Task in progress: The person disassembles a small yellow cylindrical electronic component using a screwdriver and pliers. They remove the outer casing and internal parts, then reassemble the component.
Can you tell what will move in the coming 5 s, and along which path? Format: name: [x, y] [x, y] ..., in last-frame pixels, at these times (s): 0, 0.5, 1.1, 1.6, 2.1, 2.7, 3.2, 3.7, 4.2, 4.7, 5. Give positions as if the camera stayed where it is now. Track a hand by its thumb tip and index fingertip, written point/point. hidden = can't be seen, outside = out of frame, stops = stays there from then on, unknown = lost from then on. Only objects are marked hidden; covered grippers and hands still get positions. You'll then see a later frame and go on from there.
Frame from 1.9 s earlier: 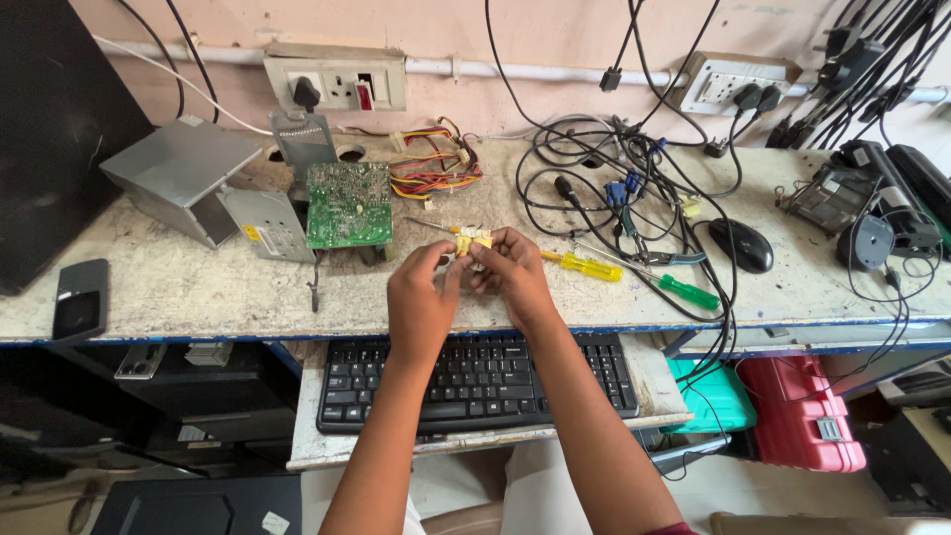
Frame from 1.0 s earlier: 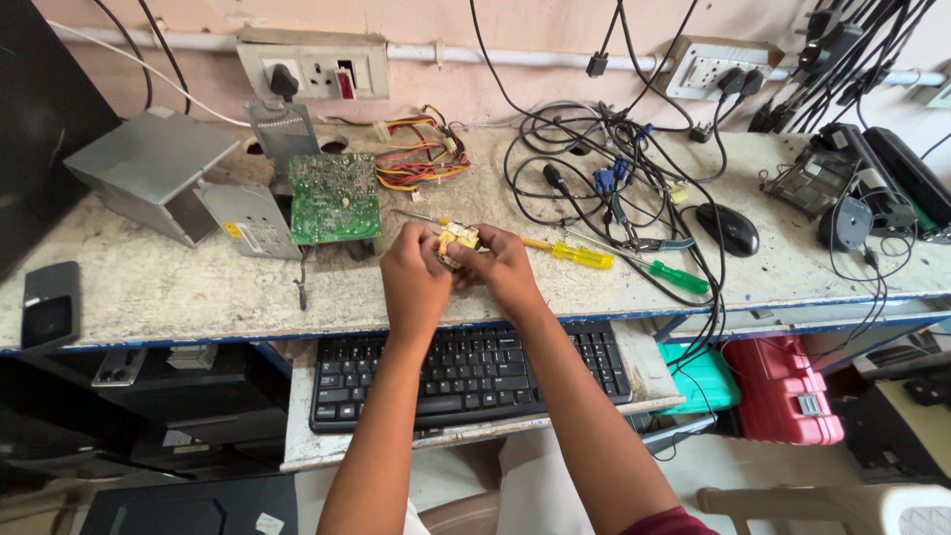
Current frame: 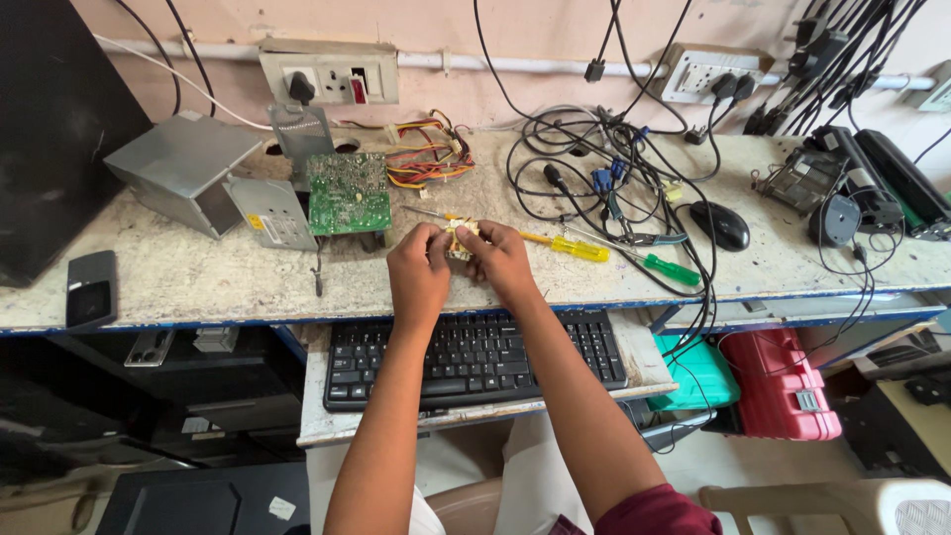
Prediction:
small yellow transformer with copper coil: [461, 241] [449, 243] [464, 229] [458, 234] [456, 243] [479, 231] [468, 234] stops
left hand: [445, 233]/[441, 237] [421, 223]/[423, 235] [468, 243]/[452, 225] [435, 236]/[439, 235] [429, 229]/[432, 231] [474, 252]/[453, 218] [457, 240]/[455, 227] [444, 241]/[444, 229] [446, 231]/[440, 227] [449, 230]/[446, 234] [448, 231]/[446, 239]
right hand: [459, 231]/[468, 251] [462, 234]/[451, 243] [474, 226]/[461, 207] [454, 240]/[458, 214] [459, 250]/[458, 219] [481, 246]/[486, 209] [471, 253]/[470, 214] [454, 251]/[456, 223] [453, 255]/[456, 221] [492, 221]/[464, 216] [506, 212]/[463, 217]

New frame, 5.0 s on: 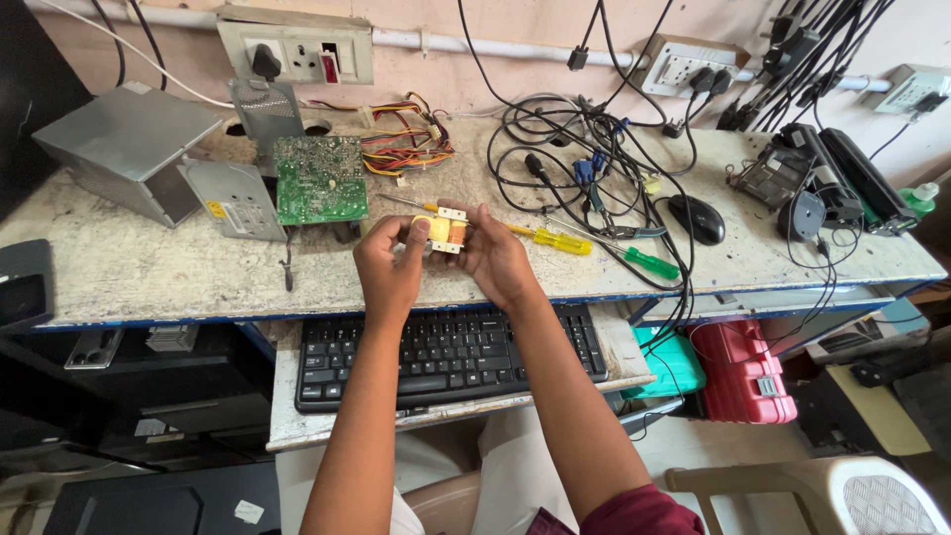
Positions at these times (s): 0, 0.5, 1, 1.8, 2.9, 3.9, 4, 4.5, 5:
small yellow transformer with copper coil: [449, 230] [431, 237] [421, 247] [421, 251] [418, 268] [419, 261] [421, 255] [446, 235] [441, 237]
strip of yellow tape: [435, 227] [409, 229] [402, 225] [405, 228] [409, 239] [406, 238] [407, 237] [422, 239] [425, 241]
left hand: [426, 221]/[423, 229] [399, 215]/[405, 231] [397, 217]/[403, 229] [399, 216]/[398, 211] [399, 222]/[394, 209] [395, 223]/[387, 205] [397, 223]/[390, 204] [450, 243]/[433, 217] [423, 242]/[432, 221]
right hand: [486, 202]/[441, 206] [452, 229]/[435, 212] [447, 229]/[439, 223] [443, 237]/[429, 241] [436, 290]/[430, 254] [421, 293]/[414, 245] [425, 284]/[418, 238] [436, 266]/[446, 216] [464, 229]/[443, 216]

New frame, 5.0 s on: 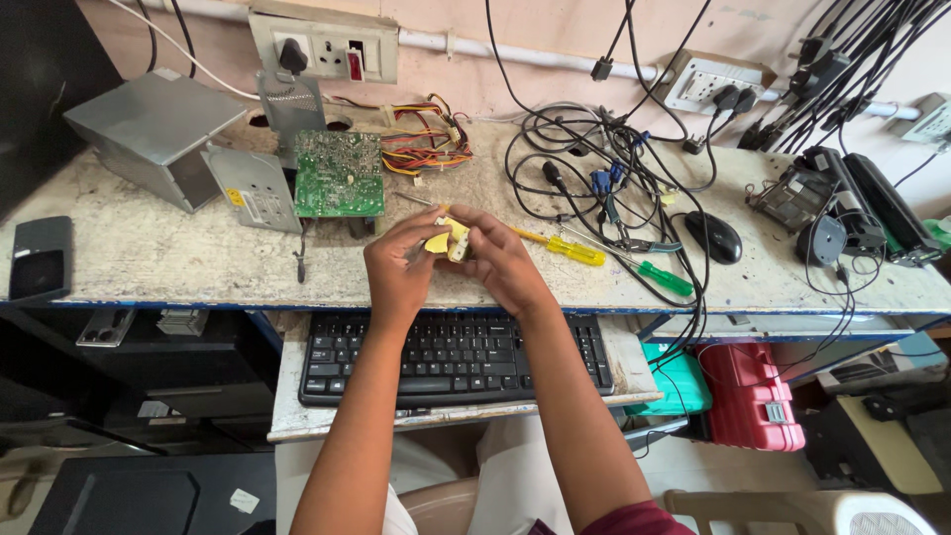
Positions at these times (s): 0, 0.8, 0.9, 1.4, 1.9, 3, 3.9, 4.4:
small yellow transformer with copper coil: [453, 239] [455, 248] [454, 247] [457, 245] [468, 245] [483, 247] [466, 242] [466, 245]
strip of yellow tape: [437, 242] [448, 256] [445, 257] [349, 244] [426, 240] hidden hidden hidden
left hand: [434, 243]/[445, 223] [444, 251]/[447, 240] [442, 251]/[446, 230] [380, 230]/[380, 234] [414, 236]/[408, 216] [482, 273]/[467, 253] [471, 249]/[452, 216] [454, 246]/[451, 216]
right hand: [477, 233]/[456, 219] [461, 224]/[450, 248] [464, 229]/[450, 243] [473, 227]/[454, 239] [486, 226]/[456, 226] [511, 218]/[486, 220] [495, 224]/[468, 229] [493, 224]/[465, 231]

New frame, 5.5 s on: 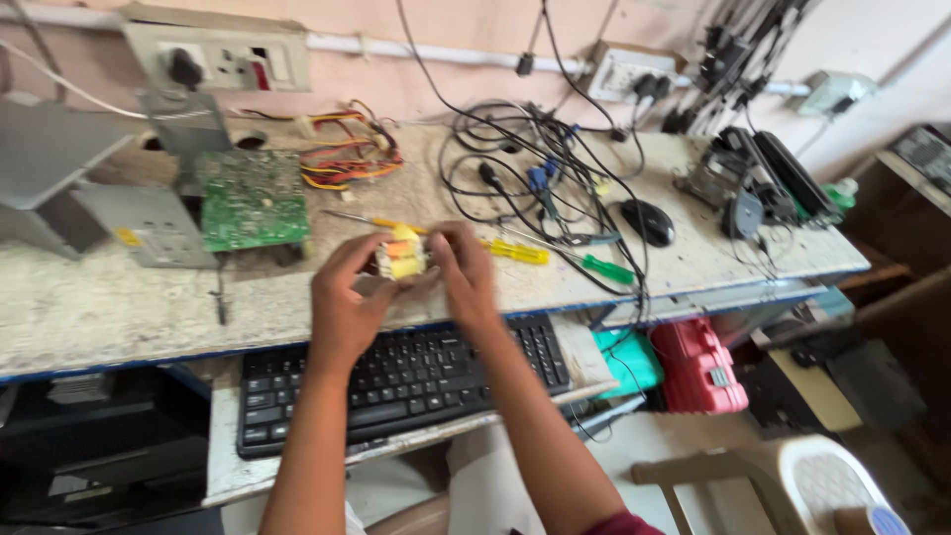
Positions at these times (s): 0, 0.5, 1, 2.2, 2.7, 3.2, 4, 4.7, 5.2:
small yellow transformer with copper coil: [401, 257] [419, 267] [412, 266] [412, 267] [420, 272] [393, 277] [415, 340] [425, 347] [420, 346]
teal-handled cutting pliers: [580, 238] [552, 215] [534, 200] [515, 233] [498, 254] [467, 242] [467, 314] [479, 346] [483, 346]
left hand: [406, 281]/[389, 233] [437, 291]/[414, 244] [426, 289]/[409, 243] [436, 293]/[407, 243] [441, 298]/[413, 246] [381, 271]/[407, 250] [339, 297]/[420, 308] [348, 301]/[431, 314] [340, 305]/[421, 317]
right hand: [434, 238]/[429, 235] [537, 217]/[584, 207] [532, 224]/[552, 213] [635, 215]/[539, 167] [565, 213]/[503, 183] [545, 198]/[488, 151] [578, 346]/[508, 228] [580, 409]/[543, 255] [571, 401]/[560, 266]

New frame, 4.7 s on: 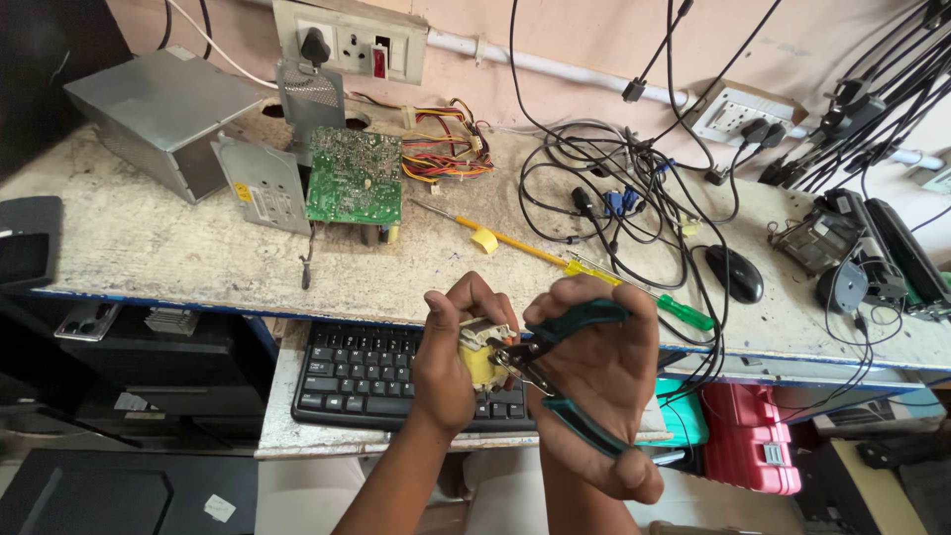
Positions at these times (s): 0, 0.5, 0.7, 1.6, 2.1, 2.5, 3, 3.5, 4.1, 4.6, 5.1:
small yellow transformer with copper coil: [483, 354] [478, 351] [484, 353] [456, 236] [460, 255] [456, 260] [455, 259] [477, 273] [462, 260] stops
teal-handled cutting pliers: [550, 366] [553, 367] [559, 369] [517, 222] [549, 237] [508, 246] [498, 260] [546, 258] [507, 262] [497, 265] [518, 252]
left hand: [420, 292]/[493, 322] [412, 294]/[483, 322] [418, 294]/[492, 324] [410, 184]/[457, 210] [407, 201]/[462, 233] [392, 207]/[464, 233] [395, 209]/[466, 238] [418, 214]/[488, 251] [393, 213]/[472, 241] stops
right hand: [644, 457]/[628, 287] [635, 446]/[644, 302] [643, 465]/[644, 314] [589, 223]/[533, 206] [664, 262]/[590, 174] [606, 283]/[546, 165] [556, 309]/[531, 214] [643, 275]/[581, 229] [581, 312]/[535, 214] [542, 302]/[517, 240] [608, 259]/[557, 210]

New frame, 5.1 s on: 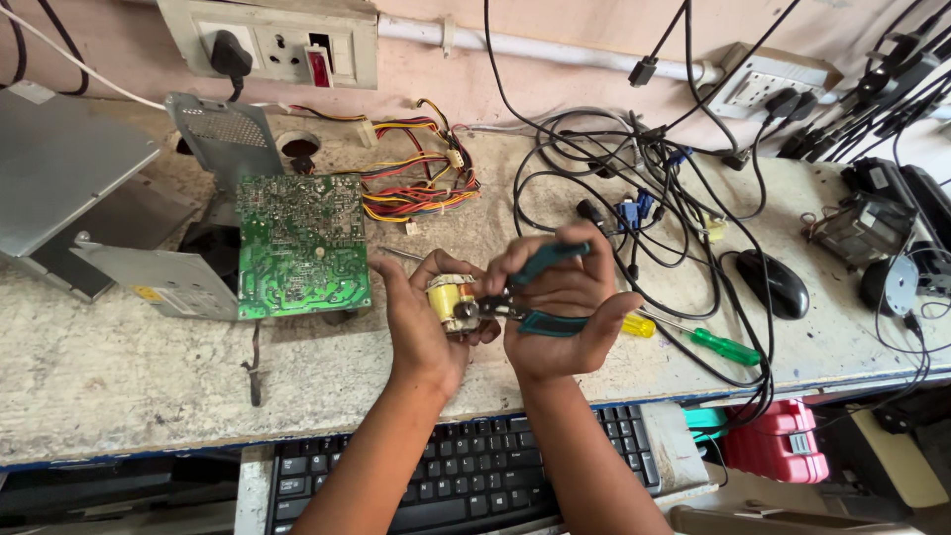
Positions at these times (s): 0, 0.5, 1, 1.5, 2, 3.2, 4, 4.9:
small yellow transformer with copper coil: [453, 302] [451, 301] [463, 316] [473, 322] [498, 332] [496, 224] [506, 244] [508, 249]
teal-handled cutting pliers: [525, 299] [511, 311] [526, 311] [547, 292] [600, 300] [523, 262] [538, 259] [529, 265]
left hand: [369, 257]/[458, 275] [364, 255]/[457, 273] [380, 248]/[473, 294] [395, 257]/[484, 303] [426, 282]/[517, 310] [477, 264]/[462, 243] [477, 268]/[471, 253] [435, 238]/[450, 244]
right hand: [640, 306]/[567, 240] [629, 353]/[547, 234] [655, 319]/[547, 261] [661, 257]/[589, 230] [759, 294]/[658, 253] [510, 236]/[494, 219] [493, 251]/[500, 235] [526, 246]/[500, 240]

